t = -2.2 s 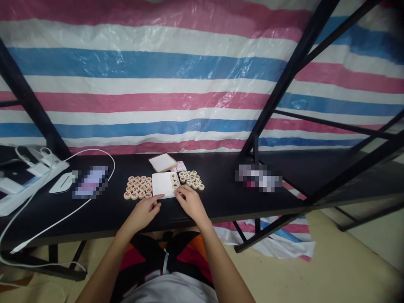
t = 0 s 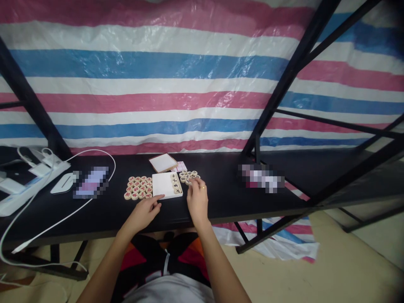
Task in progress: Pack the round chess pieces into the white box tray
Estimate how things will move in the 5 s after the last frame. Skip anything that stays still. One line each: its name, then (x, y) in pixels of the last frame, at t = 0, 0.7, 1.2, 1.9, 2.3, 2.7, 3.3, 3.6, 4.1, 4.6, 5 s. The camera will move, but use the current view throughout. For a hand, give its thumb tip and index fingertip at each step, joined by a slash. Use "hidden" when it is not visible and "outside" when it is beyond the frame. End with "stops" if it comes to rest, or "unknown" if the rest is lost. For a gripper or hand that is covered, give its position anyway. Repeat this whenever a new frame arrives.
round chess piece with black character: (195, 183) (175, 182) (169, 177) stops
right hand: (192, 188)/(187, 180) (175, 184)/(173, 185) (170, 179)/(168, 180) (170, 176)/(169, 178) (185, 184)/(181, 181) (187, 190)/(183, 184) (190, 190)/(187, 184) (189, 190)/(186, 186) (190, 189)/(190, 188) (190, 189)/(188, 188) (186, 190)/(182, 188)

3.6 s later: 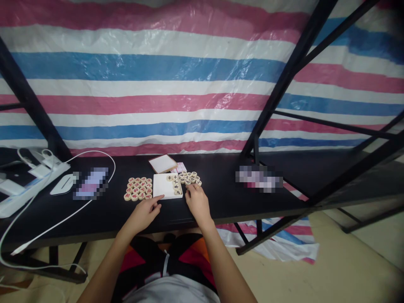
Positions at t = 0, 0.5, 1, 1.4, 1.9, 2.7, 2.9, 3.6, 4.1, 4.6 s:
round chess piece with black character: (189, 187) (190, 187) (189, 187) (186, 187) (183, 188) (168, 185) stops
right hand: (189, 191)/(186, 187) (190, 190)/(189, 189) (189, 190)/(187, 189) (185, 191)/(182, 189) (184, 192)/(180, 190) (166, 187)/(168, 188) (167, 186)/(169, 187) (188, 191)/(183, 185) (188, 191)/(186, 185) (189, 191)/(187, 189)

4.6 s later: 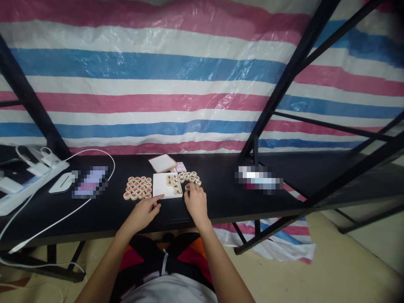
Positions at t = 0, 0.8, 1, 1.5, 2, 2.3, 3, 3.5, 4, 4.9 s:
round chess piece with black character: (187, 188) (186, 187) (186, 187) (186, 185) (172, 187) stops
right hand: (189, 191)/(187, 188) (187, 189)/(186, 185) (186, 189)/(185, 185) (186, 188)/(185, 185) (172, 191)/(169, 191) (171, 191)/(169, 190) (172, 192)/(170, 189) (166, 196)/(165, 189) (165, 194)/(164, 186) (198, 187)/(194, 180)

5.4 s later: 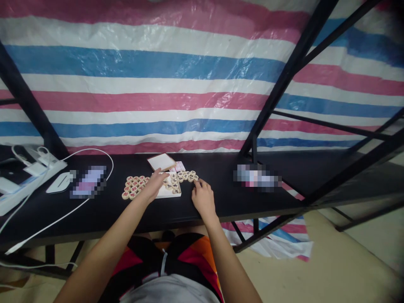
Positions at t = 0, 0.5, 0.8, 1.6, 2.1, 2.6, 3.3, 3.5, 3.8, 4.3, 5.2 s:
round chess piece with black character: (196, 183) (196, 184) (196, 183) (180, 189) (172, 193) stops
round chess piece with black character: hidden hidden hidden (195, 178) (195, 178) (195, 178) (196, 178) (199, 181) (199, 181) (164, 193) (165, 192)
left hand: (169, 174)/(166, 169) (167, 172)/(165, 172) (167, 173)/(167, 170) (160, 198)/(164, 198) (159, 199)/(165, 197) (160, 199)/(164, 197) stops
right hand: (196, 189)/(195, 181) (196, 189)/(194, 181) (196, 189)/(194, 181) (183, 191)/(180, 188) (173, 194)/(169, 192) (169, 197)/(167, 193) (197, 184)/(192, 177) (200, 183)/(197, 177) (200, 183)/(198, 182) (164, 196)/(161, 196) (193, 187)/(191, 184)

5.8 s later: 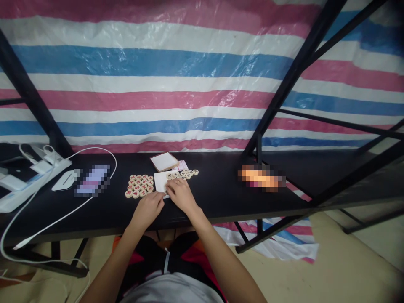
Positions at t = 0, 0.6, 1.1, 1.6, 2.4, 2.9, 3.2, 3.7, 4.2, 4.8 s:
round chess piece with black character: hidden hidden hidden hidden (185, 179) (187, 184) (176, 184) (161, 191) stops
right hand: (168, 188)/(165, 188) (169, 190)/(164, 187) (169, 190)/(165, 188) (170, 188)/(168, 188) (189, 189)/(182, 178) (188, 185)/(187, 184) (176, 186)/(174, 183) (162, 194)/(160, 195) (189, 184)/(181, 176) (187, 181)/(185, 178)

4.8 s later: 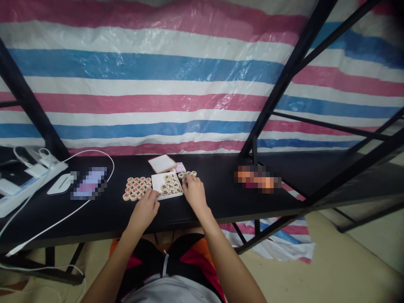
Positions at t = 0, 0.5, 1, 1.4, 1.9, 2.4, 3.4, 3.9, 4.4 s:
round chess piece with black character: (185, 178) (158, 189) (158, 188) (158, 188) hidden hidden hidden hidden hidden
round chess piece with black character: (181, 176) (181, 176) (181, 177) (182, 178) (161, 183) (161, 184) (161, 184) hidden hidden
round chess piece with black character: hidden (184, 173) (184, 173) (184, 173) (184, 173) (180, 175) (172, 178) (156, 184) (157, 183)
right hand: (184, 182)/(183, 179) (158, 191)/(156, 190) (179, 181)/(171, 175) (184, 183)/(182, 177) (163, 184)/(162, 183) (171, 176)/(169, 175) (171, 179)/(169, 178) (157, 184)/(156, 184) (160, 184)/(158, 186)

